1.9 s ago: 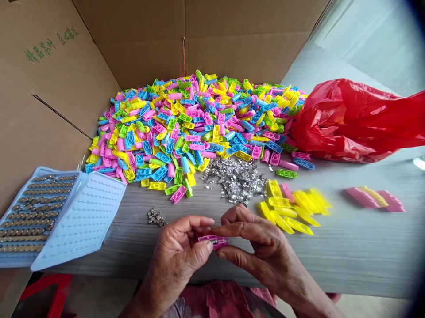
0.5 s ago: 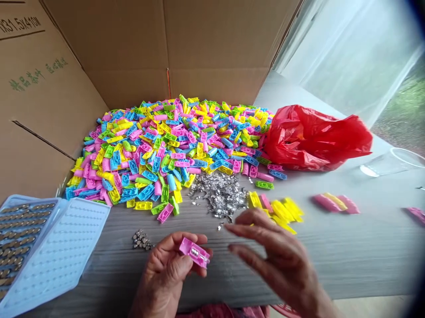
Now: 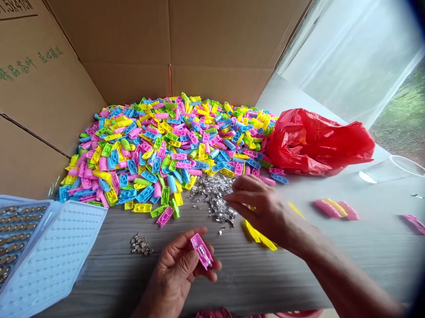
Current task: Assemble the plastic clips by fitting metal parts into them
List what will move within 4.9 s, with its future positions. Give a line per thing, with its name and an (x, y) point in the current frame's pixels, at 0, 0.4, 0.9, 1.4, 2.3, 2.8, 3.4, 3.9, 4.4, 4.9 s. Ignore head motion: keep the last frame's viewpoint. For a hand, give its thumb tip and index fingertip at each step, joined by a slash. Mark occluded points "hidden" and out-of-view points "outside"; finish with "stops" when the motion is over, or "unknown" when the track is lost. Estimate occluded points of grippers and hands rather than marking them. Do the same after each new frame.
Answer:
pink plastic shell with button batteries: (202, 251) (196, 249) (192, 251) (213, 260) (202, 244) (198, 238) (192, 242) (209, 236) stops
small metal contact strip: hidden hidden (207, 217) (226, 234) hidden hidden (212, 239) (218, 236) (216, 234) (212, 235)
left hand: (199, 246)/(205, 230) (193, 246)/(200, 230) (187, 246)/(191, 222) (209, 251)/(211, 235) (222, 271)/(212, 261) (214, 251)/(209, 245) (198, 244)/(205, 235) (204, 234)/(201, 211) (210, 236)/(209, 218) (209, 236)/(208, 219)
right hand: (227, 201)/(225, 210) (211, 201)/(213, 211) (214, 212)/(220, 224) (228, 234)/(231, 237) unknown

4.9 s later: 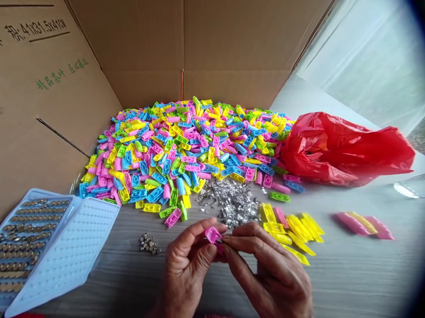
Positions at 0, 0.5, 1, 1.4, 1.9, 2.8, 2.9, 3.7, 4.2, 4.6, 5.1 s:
pink plastic shell with button batteries: (214, 239) (216, 243) (215, 241) (216, 244) (216, 245) (218, 248) (216, 246) (217, 247) (218, 244) (217, 243) (219, 247)
small metal contact strip: (220, 240) (223, 240) (221, 243) (221, 243) hidden hidden hidden (223, 249) (222, 242) (221, 243) hidden
left hand: (217, 241)/(217, 223) (216, 244)/(216, 225) (214, 242)/(214, 221) (214, 245)/(214, 223) (217, 249)/(215, 223) (223, 253)/(219, 224) (220, 251)/(216, 223) (219, 248)/(218, 223) (219, 244)/(218, 221) (219, 242)/(217, 220) (226, 251)/(223, 224)
right hand: (228, 244)/(220, 246) (231, 247)/(224, 246) (231, 253)/(221, 248) (232, 254)/(220, 246) (232, 258)/(218, 252) (233, 262)/(217, 251) (234, 262)/(218, 252) (236, 259)/(222, 253) (235, 255)/(223, 247) (233, 253)/(220, 245) (235, 261)/(220, 255)

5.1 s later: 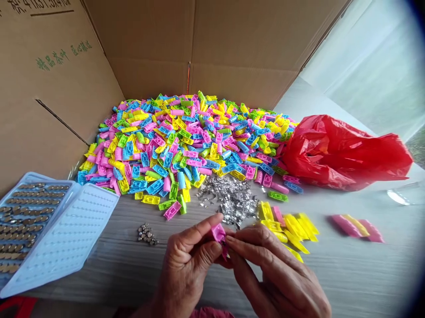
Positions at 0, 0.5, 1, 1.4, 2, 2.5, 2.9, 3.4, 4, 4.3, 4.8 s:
pink plastic shell with button batteries: (220, 238) (219, 240) (215, 236) (217, 239) (220, 235) stops
small metal contact strip: hidden hidden hidden hidden (239, 236) (229, 234) (227, 231) (220, 229) (222, 233) (223, 235) (225, 238)
left hand: (227, 242)/(225, 217) (227, 248)/(224, 219) (223, 239)/(218, 214) (227, 244)/(222, 218) (220, 234)/(218, 212) (217, 224)/(218, 207) (214, 225)/(216, 206) (214, 224)/(217, 211) (217, 231)/(218, 213) stops
right hand: (234, 253)/(222, 245) (234, 254)/(222, 245) (229, 253)/(217, 244) (232, 252)/(220, 243) (250, 247)/(240, 236) (242, 250)/(231, 241) (239, 249)/(228, 234) (229, 243)/(218, 230) (228, 247)/(215, 235) (229, 247)/(218, 234) (233, 248)/(225, 235)

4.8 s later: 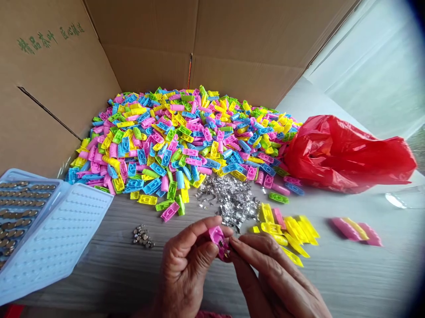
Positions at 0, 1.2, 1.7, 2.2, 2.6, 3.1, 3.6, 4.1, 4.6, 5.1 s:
pink plastic shell with button batteries: (219, 242) (219, 242) (214, 238) (225, 248) (231, 258) (228, 258) (221, 245) (224, 243) (230, 260) (239, 265)
small metal contact strip: (227, 246) hidden hidden (229, 254) (227, 251) (225, 248) (223, 245) (227, 240) (233, 259) (236, 262)
left hand: (218, 240)/(221, 221) (223, 243)/(224, 222) (217, 239)/(219, 219) (223, 250)/(228, 229) (232, 259)/(243, 236) (230, 260)/(239, 232) (221, 240)/(224, 227) (221, 239)/(216, 234) (230, 258)/(245, 255) (230, 258)/(243, 267)
right hand: (235, 257)/(228, 243) (235, 259)/(223, 245) (229, 257)/(213, 238) (236, 253)/(231, 229) (237, 261)/(231, 241) (227, 264)/(227, 248) (237, 241)/(223, 226) (231, 257)/(234, 239) (233, 270)/(239, 265) (234, 273)/(243, 270)

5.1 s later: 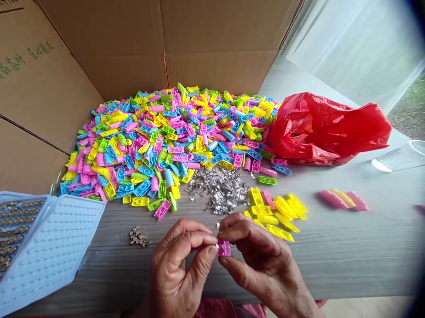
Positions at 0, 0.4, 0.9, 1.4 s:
pink plastic shell with button batteries: (220, 248) (218, 245) (214, 245) (208, 236)
small metal contact strip: (217, 246) (214, 243) (215, 243) (211, 236)
left hand: (212, 243)/(222, 249) (208, 241)/(218, 245) (211, 244)/(220, 242) (204, 252)/(200, 225)
right hand: (218, 256)/(223, 252) (216, 254)/(219, 249) (216, 252)/(219, 248) (218, 246)/(222, 229)

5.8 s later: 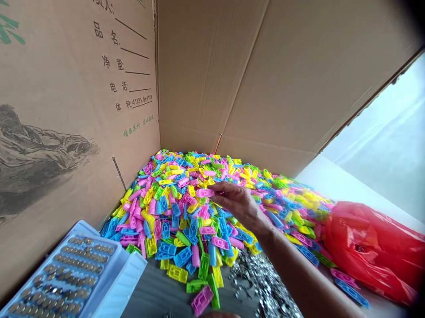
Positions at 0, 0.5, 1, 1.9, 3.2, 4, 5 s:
pink plastic cover shell: (205, 193) (231, 237) outside outside outside outside outside
right hand: (210, 196)/(207, 190) (244, 241)/(235, 223) outside/(308, 296) outside outside outside outside

